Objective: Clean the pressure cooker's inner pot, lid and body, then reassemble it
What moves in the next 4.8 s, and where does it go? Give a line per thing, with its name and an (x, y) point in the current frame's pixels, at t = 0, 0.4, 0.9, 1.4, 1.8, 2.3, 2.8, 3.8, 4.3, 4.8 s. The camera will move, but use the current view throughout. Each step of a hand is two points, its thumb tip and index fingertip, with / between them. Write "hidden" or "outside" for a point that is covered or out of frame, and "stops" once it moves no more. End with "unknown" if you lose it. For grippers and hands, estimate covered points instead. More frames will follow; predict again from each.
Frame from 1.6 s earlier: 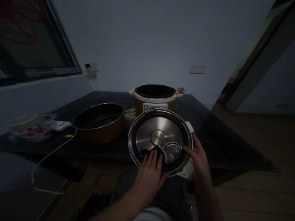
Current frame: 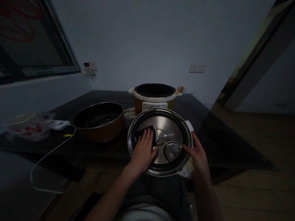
black and grey cleaning cloth: (146, 136) (149, 124) (154, 139) (163, 143) (149, 135) (158, 140) (158, 137) (142, 121) (134, 131) (136, 124)
left hand: (157, 147)/(153, 132) (157, 135)/(155, 122) (162, 151)/(161, 135) (169, 157)/(171, 141) (160, 149)/(157, 133) (157, 151)/(166, 139) (156, 149)/(166, 137) (138, 123)/(146, 121) (129, 135)/(137, 132) (134, 128)/(141, 127)

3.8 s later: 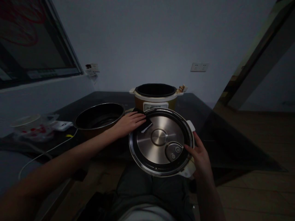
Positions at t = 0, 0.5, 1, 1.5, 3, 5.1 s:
black and grey cleaning cloth: (142, 122) (135, 131) (137, 125) (132, 145) (172, 174) (191, 125)
left hand: (139, 123)/(147, 121) (130, 135)/(138, 132) (135, 128)/(142, 127) (126, 153)/(136, 145) (166, 189)/(177, 169) (202, 139)/(186, 119)

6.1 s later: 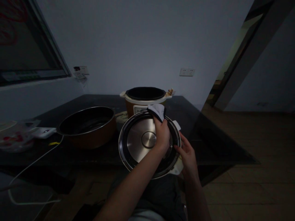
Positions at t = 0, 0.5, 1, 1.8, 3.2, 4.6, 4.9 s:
black and grey cleaning cloth: (177, 127) (176, 127) (161, 119) (144, 118) (125, 143) (141, 114) (135, 115)

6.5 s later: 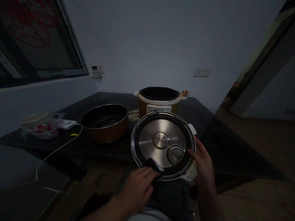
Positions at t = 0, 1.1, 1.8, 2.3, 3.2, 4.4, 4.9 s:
white pressure cooker lid with steel underside: (163, 145) (162, 145) (162, 146) (162, 147) (172, 143) (144, 153) (158, 158)
black and grey cleaning cloth: (152, 168) (153, 163) (127, 156) (117, 159) (175, 167) hidden (136, 189)
left hand: (147, 186)/(160, 175) (151, 158)/(149, 145) (121, 152)/(123, 148) (114, 156)/(113, 151) (170, 144)/(174, 139) unknown
right hand: (187, 147)/(193, 137) (188, 147)/(193, 137) (187, 147)/(195, 136) (187, 149)/(189, 142) (186, 169)/(194, 156) (166, 181)/(160, 172) (182, 203)/(178, 197)

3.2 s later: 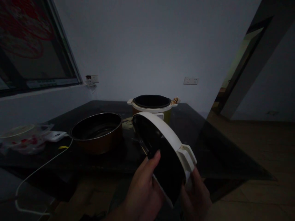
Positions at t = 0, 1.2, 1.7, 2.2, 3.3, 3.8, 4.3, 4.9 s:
white pressure cooker lid with steel underside: (164, 150) (136, 163) (152, 166) (155, 168) (155, 172) (155, 168) (153, 166) (153, 167)
black and grey cleaning cloth: (166, 175) hidden (129, 203) (129, 205) (125, 215) (113, 186) (141, 187) (163, 186)
right hand: (179, 176)/(185, 162) (159, 191)/(152, 181) (178, 214)/(174, 208) (190, 193)/(175, 183) (174, 204)/(173, 181) (167, 195)/(170, 174) (164, 186)/(168, 167) (164, 189)/(165, 171)

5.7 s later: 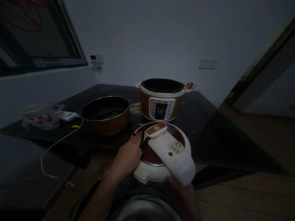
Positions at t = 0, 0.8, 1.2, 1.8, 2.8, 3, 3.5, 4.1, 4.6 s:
white pressure cooker lid with steel underside: (162, 152) (162, 152) (161, 153) (167, 158) (169, 157) (170, 156) (170, 158) (166, 156) (165, 155)
black and grey cleaning cloth: (142, 140) (142, 141) (145, 156) (137, 131) (140, 153) (142, 135) (156, 118) (180, 120) (154, 114)
left hand: (140, 152)/(145, 134) (145, 149)/(146, 137) (145, 168)/(150, 152) (140, 134)/(141, 129) (142, 162)/(141, 147) (144, 142)/(144, 133) (156, 120)/(160, 120) (178, 123)/(182, 120) (156, 115)/(158, 117)
right hand: (169, 177)/(172, 161) (169, 176)/(173, 160) (169, 178)/(173, 161) (178, 187)/(178, 172) (179, 185)/(182, 172) (180, 185)/(185, 170) (181, 191)/(184, 177) (180, 187)/(183, 176) (178, 187)/(181, 170)

